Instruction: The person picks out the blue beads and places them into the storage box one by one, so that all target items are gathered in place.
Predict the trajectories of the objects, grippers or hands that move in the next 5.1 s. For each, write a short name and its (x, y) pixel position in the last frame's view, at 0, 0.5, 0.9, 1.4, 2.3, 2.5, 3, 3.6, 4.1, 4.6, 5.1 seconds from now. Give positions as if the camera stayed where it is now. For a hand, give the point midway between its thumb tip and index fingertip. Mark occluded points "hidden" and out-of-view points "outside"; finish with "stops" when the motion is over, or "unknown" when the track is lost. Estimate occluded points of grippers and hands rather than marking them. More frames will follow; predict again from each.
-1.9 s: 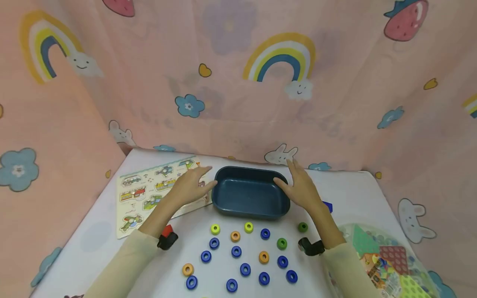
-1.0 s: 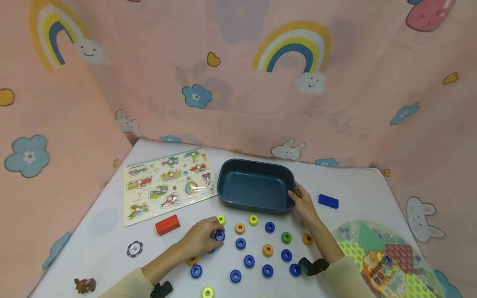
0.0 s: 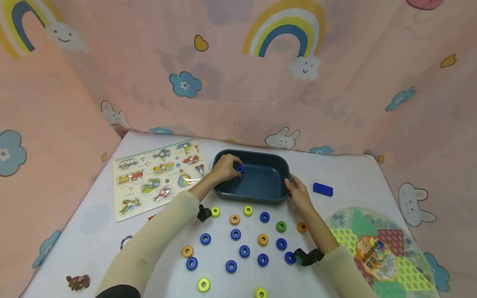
blue ring bead: (205, 239) (205, 239) (205, 239) (206, 240) (247, 168) (252, 165) (249, 172) stops
blue ring bead: (192, 263) (192, 263) (192, 263) (192, 263) (192, 263) (192, 263) (192, 263) (192, 263) (189, 265) (194, 248) (243, 179)
orange ring bead: (188, 252) (188, 252) (188, 252) (188, 252) (188, 252) (188, 252) (188, 252) (188, 252) (183, 258) (178, 260) (178, 260)
left hand: (244, 171) (240, 169) (220, 219) (209, 243) (250, 171) (255, 168) (251, 164) (211, 239) (196, 274) (199, 252) (247, 184)

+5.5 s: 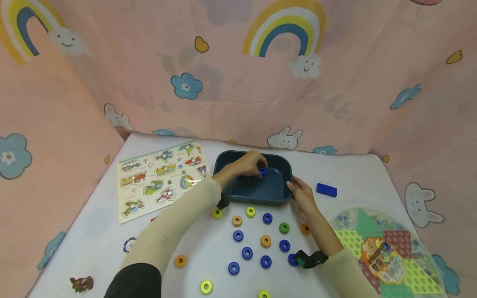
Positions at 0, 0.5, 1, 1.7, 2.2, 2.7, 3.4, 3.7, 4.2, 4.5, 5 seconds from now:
blue ring bead: (238, 236) (238, 236) (238, 236) (236, 244) (239, 229) (243, 177) stops
left hand: (266, 173) (263, 172) (248, 207) (239, 247) (241, 231) (245, 180) (238, 163) (218, 166) (218, 172) stops

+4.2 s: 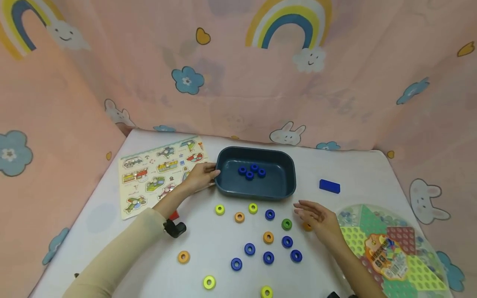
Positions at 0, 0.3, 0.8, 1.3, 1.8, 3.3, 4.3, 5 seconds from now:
blue ring bead: (296, 256) (296, 256) (297, 259) (294, 215) (273, 170) (270, 168) stops
blue ring bead: (287, 242) (287, 242) (287, 242) (287, 242) (287, 242) (287, 242) (273, 182) (270, 179)
right hand: (300, 207) (297, 246) (295, 260) (293, 216) (274, 171) (289, 243) (274, 184) (273, 177)

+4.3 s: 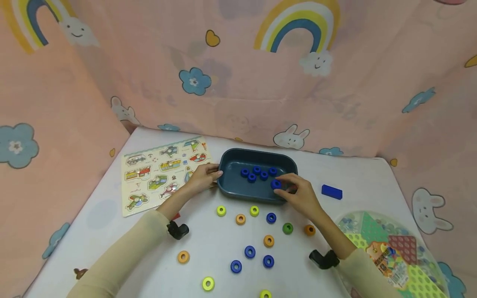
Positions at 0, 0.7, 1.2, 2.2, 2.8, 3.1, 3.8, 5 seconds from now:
blue ring bead: (271, 218) (271, 218) (271, 218) (265, 207) (260, 178) (261, 187) (268, 196) (268, 196)
blue ring bead: (250, 252) (250, 252) (250, 252) (250, 252) (250, 252) (250, 252) (250, 252) (255, 189)
right hand: (277, 187) (276, 180) (282, 212) (267, 210) (261, 179) (264, 179) (253, 245) (255, 192)

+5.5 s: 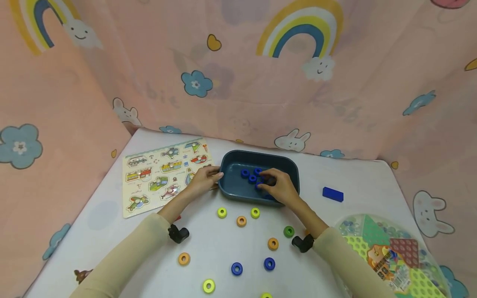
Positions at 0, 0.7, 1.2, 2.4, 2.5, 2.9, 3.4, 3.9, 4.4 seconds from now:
blue ring bead: (269, 264) (269, 264) (269, 264) (279, 197) (276, 189) (271, 191) stops
right hand: (260, 181) (271, 238) (270, 276) (278, 202) (276, 193) (270, 189) (263, 211) (233, 278) (237, 276)

